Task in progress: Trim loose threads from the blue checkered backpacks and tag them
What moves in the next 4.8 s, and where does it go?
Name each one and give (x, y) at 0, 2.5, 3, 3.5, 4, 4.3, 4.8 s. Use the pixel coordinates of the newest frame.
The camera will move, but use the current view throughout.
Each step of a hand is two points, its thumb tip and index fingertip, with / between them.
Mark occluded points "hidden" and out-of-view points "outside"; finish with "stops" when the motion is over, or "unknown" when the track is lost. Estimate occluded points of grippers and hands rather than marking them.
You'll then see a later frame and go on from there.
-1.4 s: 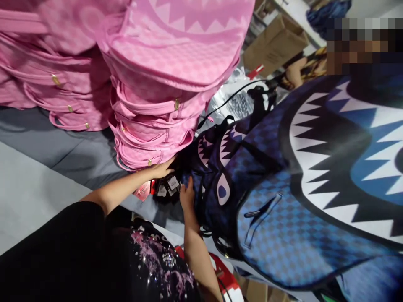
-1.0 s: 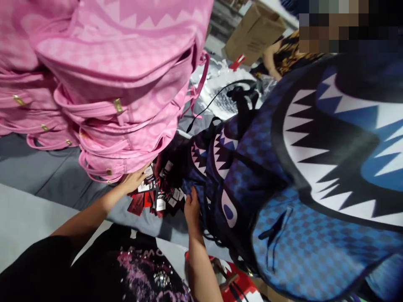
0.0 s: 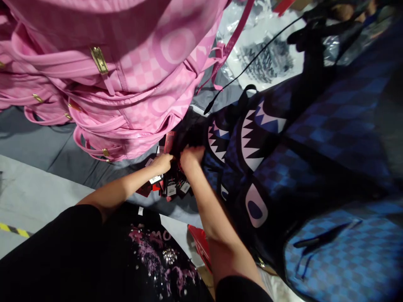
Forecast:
bundle of red hang tags: (166, 179) hidden hidden (160, 183) (155, 181) (152, 173) (157, 171)

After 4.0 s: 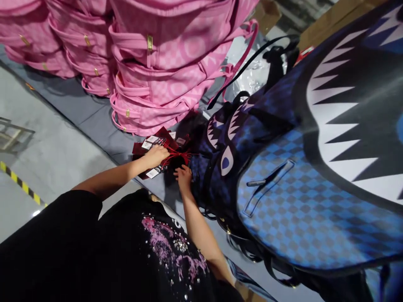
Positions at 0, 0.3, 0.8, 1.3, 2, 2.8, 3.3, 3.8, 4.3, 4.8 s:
bundle of red hang tags: (157, 154) (156, 149) (161, 147) (177, 186) stops
dark red hang tag: hidden hidden hidden hidden (204, 232) (215, 243) (223, 240) (222, 241) (228, 243) (229, 247)
left hand: (164, 157)/(168, 158) (170, 161)/(168, 159) (160, 155)/(159, 157) (179, 193)/(179, 196) (224, 226)/(227, 222) (240, 237)/(241, 236) (236, 236)/(240, 237) (242, 244)/(246, 246) (246, 248)/(245, 247) (242, 240)/(240, 241)
right hand: (178, 169)/(180, 166) (175, 164)/(172, 165) (181, 150)/(176, 152) (196, 202)/(192, 199) (241, 232)/(241, 226) (256, 245)/(253, 245) (252, 251)/(251, 252) (249, 252)/(248, 251) (248, 248)/(249, 251) (247, 242)/(247, 245)

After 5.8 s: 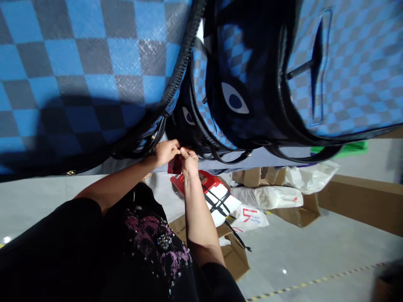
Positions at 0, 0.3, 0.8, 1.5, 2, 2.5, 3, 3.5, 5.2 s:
left hand: (179, 150)/(180, 149) (179, 150)/(179, 152) (179, 152)/(180, 152) (180, 152)/(181, 153) (182, 154)/(182, 152) (184, 153)/(181, 154) (184, 157)/(183, 157) (44, 134)/(56, 136) outside
right hand: (180, 147)/(183, 149) (180, 147)/(183, 149) (180, 148)/(184, 152) (181, 147)/(183, 149) (184, 147)/(182, 145) (180, 146)/(182, 145) (182, 147)/(183, 146) (132, 168)/(137, 164) (82, 143)/(92, 141)

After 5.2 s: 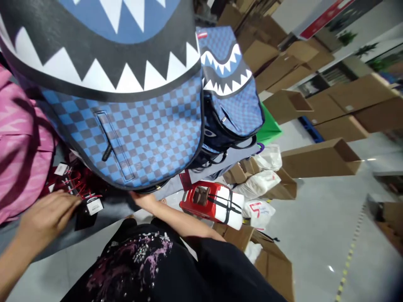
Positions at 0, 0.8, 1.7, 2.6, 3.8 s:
dark red hang tag: (89, 212) (195, 181) (202, 177) (198, 182) (198, 187)
left hand: (78, 205)/(87, 202) (190, 167)/(191, 165) (196, 167)/(196, 166) (200, 171)/(202, 170) (200, 169)/(200, 172)
right hand: (135, 183)/(137, 181) (209, 166)/(205, 161) (216, 168)/(213, 169) (207, 165)/(205, 167) (203, 167)/(201, 169)

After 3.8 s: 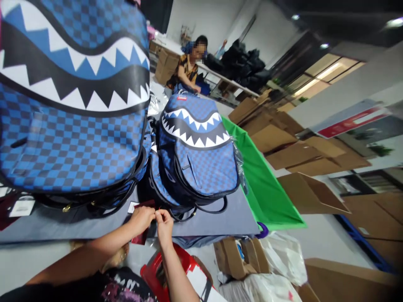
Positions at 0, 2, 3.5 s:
bundle of red hang tags: (16, 208) (16, 208) (16, 183)
left hand: (154, 213)/(154, 217) (159, 215)/(159, 212) (52, 165)/(50, 170)

